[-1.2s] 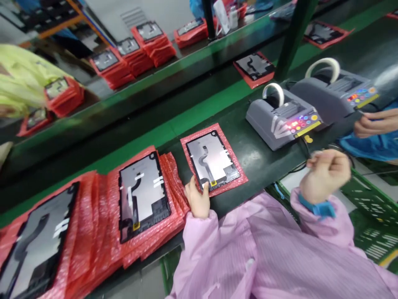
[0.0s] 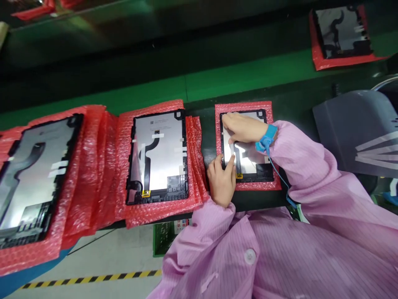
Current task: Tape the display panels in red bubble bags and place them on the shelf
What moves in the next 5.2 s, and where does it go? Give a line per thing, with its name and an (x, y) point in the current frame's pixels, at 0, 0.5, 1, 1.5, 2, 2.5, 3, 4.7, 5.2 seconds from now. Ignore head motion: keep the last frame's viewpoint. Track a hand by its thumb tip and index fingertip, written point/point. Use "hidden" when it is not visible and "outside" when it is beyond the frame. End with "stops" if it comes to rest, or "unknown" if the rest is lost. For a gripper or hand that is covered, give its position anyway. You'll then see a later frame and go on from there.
display panel on red bubble bag: (246, 145) (246, 145) (246, 145) (246, 145) (246, 145) (246, 145) (247, 145) (156, 160) (156, 160)
display panel on red bubble bag: (342, 33) (342, 33) (342, 33) (342, 33) (342, 33) (342, 33) (342, 33) hidden (263, 145)
left hand: (233, 166)/(234, 156) (253, 158)/(251, 143) (254, 157)/(250, 142) (254, 155)/(249, 140) (254, 153)/(249, 141) (250, 153)/(246, 139) (232, 151)/(227, 141) (217, 167)/(214, 154) (250, 174)/(235, 166)
right hand: (232, 136)/(228, 130) outside unknown

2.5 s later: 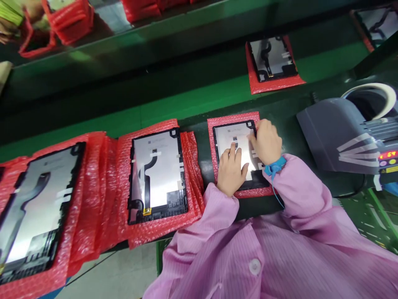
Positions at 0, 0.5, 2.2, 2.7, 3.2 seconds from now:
display panel on red bubble bag: (239, 154) (240, 154) (154, 178) stops
display panel on red bubble bag: (272, 59) (272, 59) hidden (247, 150) (248, 152)
left hand: (244, 162)/(239, 149) (227, 161)/(221, 153) (210, 182)/(208, 168) (245, 183)/(231, 176) (242, 184)/(234, 172)
right hand: (249, 133)/(256, 128) (255, 127)/(256, 131) unknown

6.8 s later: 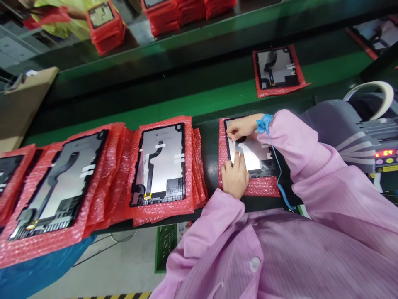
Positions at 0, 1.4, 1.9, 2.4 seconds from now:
display panel on red bubble bag: (277, 69) (257, 70) (216, 82) hidden
left hand: (242, 169)/(242, 154) (242, 168)/(241, 154) (243, 169)/(240, 154) (19, 194)/(94, 152)
right hand: (231, 142)/(235, 138) (263, 85)/(278, 84) unknown

